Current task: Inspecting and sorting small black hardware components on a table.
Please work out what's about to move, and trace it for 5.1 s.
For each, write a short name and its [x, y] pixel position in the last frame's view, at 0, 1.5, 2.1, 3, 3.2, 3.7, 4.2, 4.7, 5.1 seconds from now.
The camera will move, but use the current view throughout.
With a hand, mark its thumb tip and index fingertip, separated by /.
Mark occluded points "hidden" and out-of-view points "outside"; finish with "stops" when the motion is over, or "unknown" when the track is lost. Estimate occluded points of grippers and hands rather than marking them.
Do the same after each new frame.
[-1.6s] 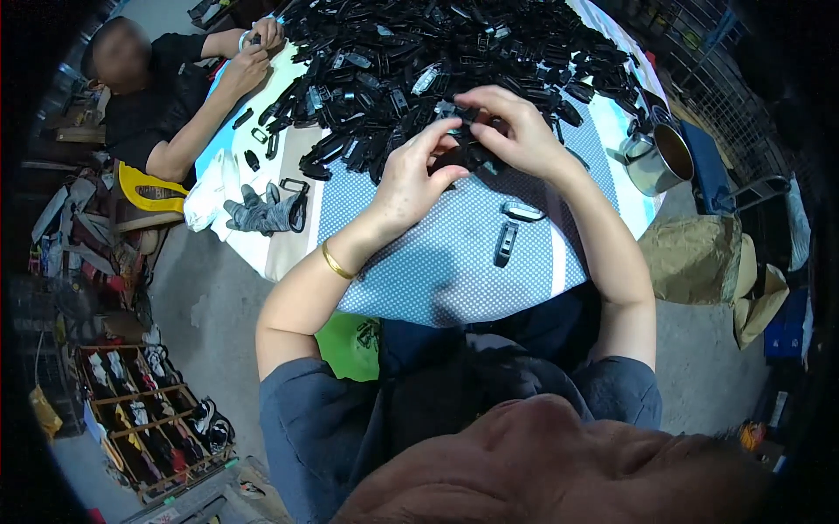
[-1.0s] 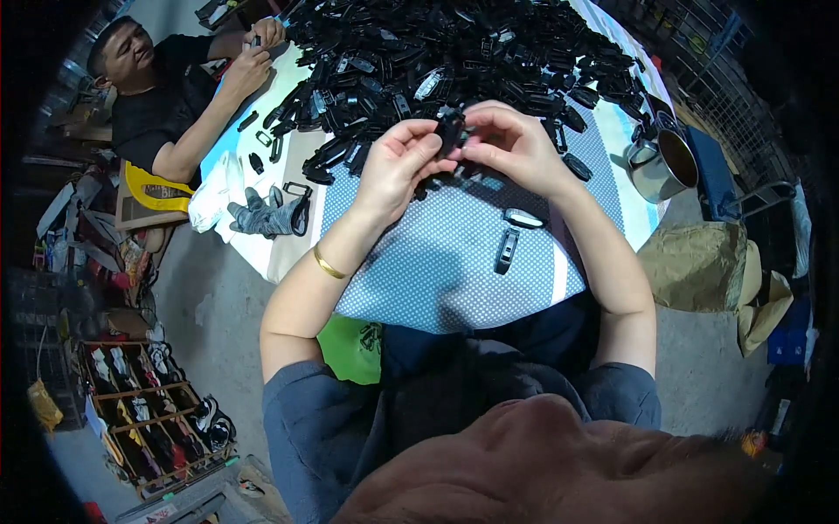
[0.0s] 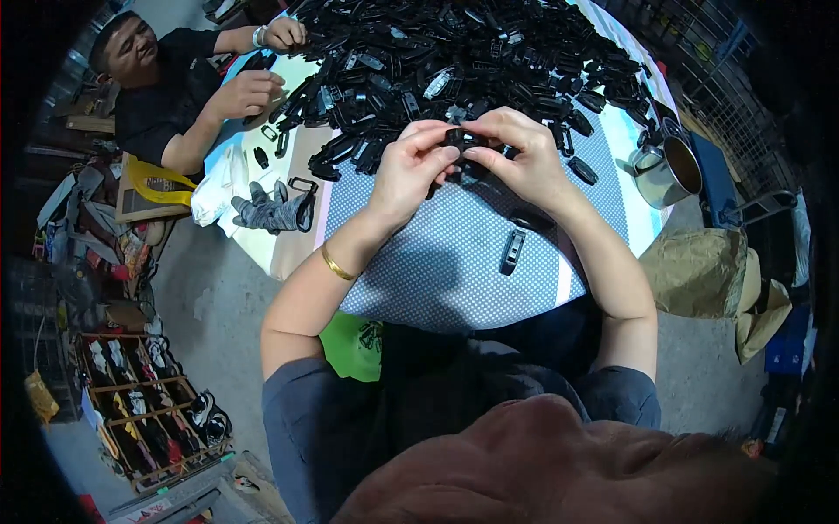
black plastic buckle: [465, 141] [478, 219] [501, 244] stops
black plastic buckle: hidden hidden [461, 165] [455, 140] [460, 138] [452, 152] [489, 240] stops
left hand: [453, 153]/[460, 134] [486, 215]/[489, 194] [455, 177]/[459, 152] [450, 150]/[446, 129] [443, 137]/[450, 118] [443, 145]/[455, 132] [448, 171]/[451, 154] [453, 146]/[444, 130] [450, 146]/[450, 123]
right hand: [472, 152]/[466, 125] [498, 130]/[491, 112] [503, 118]/[493, 94] [466, 143]/[462, 141] [460, 149]/[465, 130] [453, 185]/[459, 166] [496, 141]/[483, 122] [473, 140]/[460, 137] [465, 143]/[459, 131]

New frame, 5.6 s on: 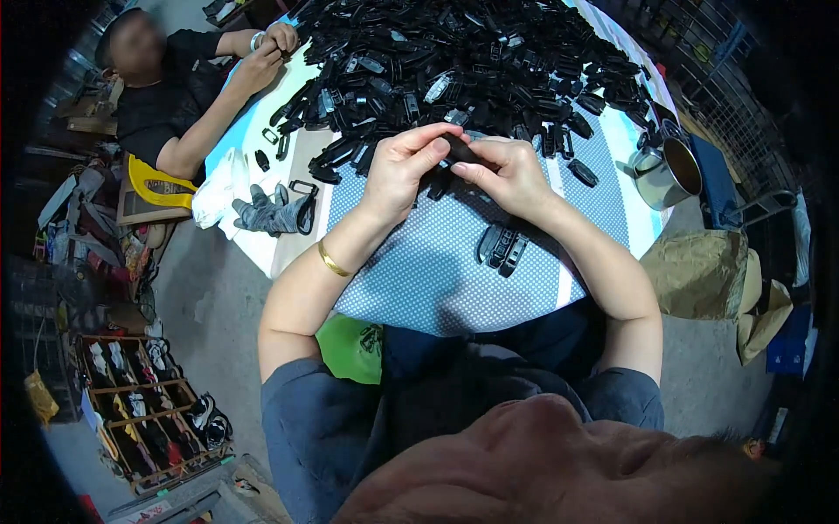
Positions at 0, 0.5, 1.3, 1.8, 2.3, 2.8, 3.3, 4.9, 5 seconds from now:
black plastic buckle: [458, 149] [474, 228] stops
black plastic buckle: hidden hidden [453, 139] [455, 139] [454, 145] [458, 148] [467, 214] stops
left hand: [442, 142]/[457, 130] [452, 192]/[441, 174] [450, 149]/[447, 124] [446, 143]/[447, 114] [435, 137]/[445, 117] [442, 141]/[457, 130] [465, 157]/[470, 141] [451, 133]/[456, 115] [443, 130]/[452, 115]
right hand: [455, 171]/[459, 158] [499, 157]/[498, 144] [469, 139]/[465, 131] [465, 146]/[470, 143] [448, 163]/[449, 146] [455, 175]/[458, 153] [517, 134]/[502, 122] [471, 142]/[469, 134] [462, 150]/[468, 133]

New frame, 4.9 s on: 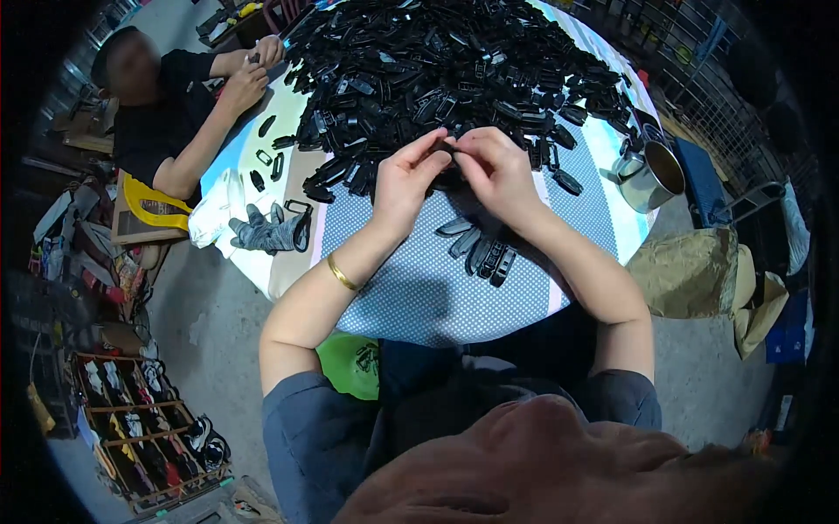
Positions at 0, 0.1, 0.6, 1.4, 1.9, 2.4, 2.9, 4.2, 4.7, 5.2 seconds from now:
black plastic buckle: [448, 152] [448, 154] [453, 163] [469, 290] stops
black plastic buckle: hidden hidden hidden [442, 169] [454, 149] [451, 158] [447, 160] [485, 253] stops
left hand: [439, 150]/[443, 132] [431, 148]/[439, 133] [447, 159]/[454, 147] [444, 174]/[446, 162] [442, 159]/[450, 137] [440, 162]/[443, 141] [432, 148]/[445, 135] [451, 173]/[449, 153] [439, 160]/[446, 149] [429, 152]/[440, 132]
right hand: [458, 158]/[456, 151] [449, 166]/[455, 149] [475, 149]/[471, 152] [488, 146]/[480, 120] [470, 141]/[464, 134] [460, 151]/[451, 149] [444, 178]/[446, 166] [519, 117]/[512, 110] [461, 163]/[453, 162] [463, 151]/[450, 140]

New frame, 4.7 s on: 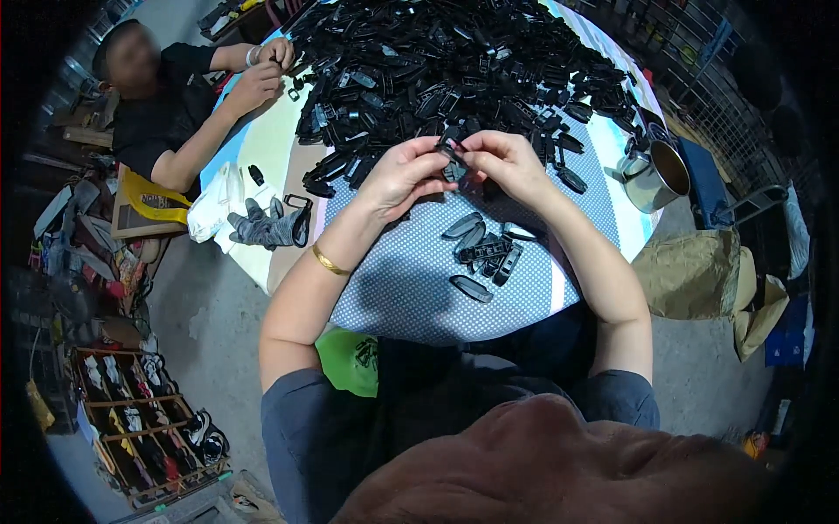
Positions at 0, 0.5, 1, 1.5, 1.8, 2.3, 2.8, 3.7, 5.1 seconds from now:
black plastic buckle: [452, 160] [446, 147] [444, 144] [451, 157] [448, 226] [447, 237] stops
black plastic buckle: hidden hidden hidden hidden hidden [492, 198] [468, 153] [466, 128] [459, 147]
left hand: [442, 155]/[450, 143] [433, 146]/[444, 126] [436, 147]/[438, 123] [435, 148]/[448, 135] [466, 205]/[470, 191] [480, 205]/[489, 188] [458, 151]/[467, 147] [442, 131]/[462, 120] [446, 140]/[459, 128]
right hand: [464, 158]/[457, 157] [467, 146]/[453, 135] [464, 147]/[455, 136] [450, 174]/[455, 159] [537, 107]/[538, 108] [537, 121]/[540, 115] [531, 105]/[536, 86] [473, 139]/[470, 118] [454, 171]/[458, 154]

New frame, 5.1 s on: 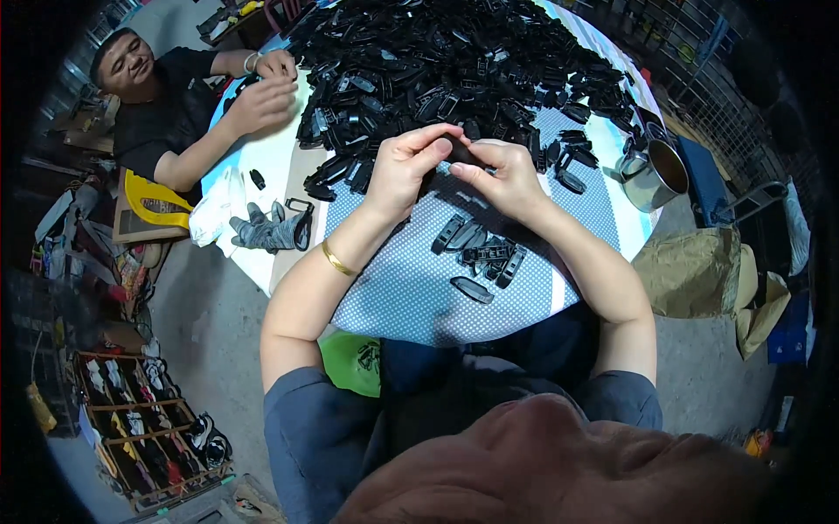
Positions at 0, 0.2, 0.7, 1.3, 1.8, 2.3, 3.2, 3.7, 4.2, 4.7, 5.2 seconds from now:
black plastic buckle: [458, 149] [458, 151] [485, 233] [485, 233] [485, 233] [485, 233] [485, 233] hidden hidden hidden hidden
black plastic buckle: hidden hidden [474, 165] [484, 161] [466, 138] [466, 140] [458, 149] [496, 240] stops
black plastic buckle: hidden hidden hidden hidden hidden hidden hidden hidden [493, 182] [474, 156] [472, 140]
left hand: [445, 143]/[457, 131] [443, 138]/[457, 133] [475, 179]/[480, 160] [473, 170]/[469, 158] [455, 150]/[454, 127] [451, 147]/[453, 129] [440, 139]/[454, 125] [492, 205]/[504, 192] [494, 201]/[493, 185] [472, 157]/[470, 145] [462, 144]/[465, 127]
right hand: [453, 174]/[456, 156] [455, 175]/[460, 161] [513, 136]/[522, 131] [502, 132]/[491, 106] [479, 129]/[471, 123] [472, 138]/[469, 130] [453, 168]/[459, 159] [530, 160]/[540, 143] [563, 145]/[577, 145] [545, 140]/[543, 117] [489, 131]/[478, 123]

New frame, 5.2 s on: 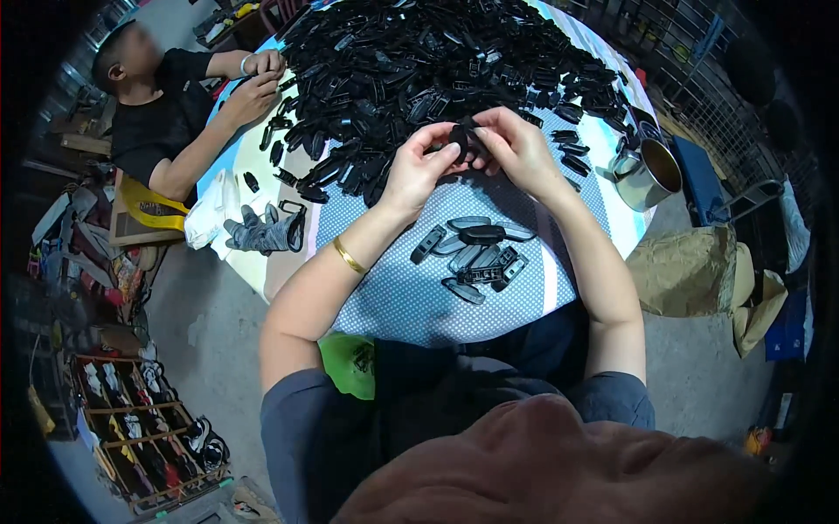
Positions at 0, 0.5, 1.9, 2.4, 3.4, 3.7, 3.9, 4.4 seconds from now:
black plastic buckle: [463, 141] [460, 143] [478, 214] stops
black plastic buckle: hidden hidden [486, 157] [459, 142] [462, 169] [466, 177] [466, 173] [446, 138]
left hand: [453, 146]/[456, 129] [448, 146]/[450, 125] [480, 175]/[486, 152] [460, 155]/[460, 135] [464, 176]/[467, 152] [467, 180]/[471, 161] [463, 170]/[465, 154] [438, 142]/[437, 122]
right hand: [479, 132]/[469, 124] [470, 140]/[462, 135] [496, 98]/[495, 89] [502, 101]/[504, 86] [517, 108]/[512, 94] [517, 116]/[515, 110] [518, 115]/[521, 108] [457, 149]/[453, 125]

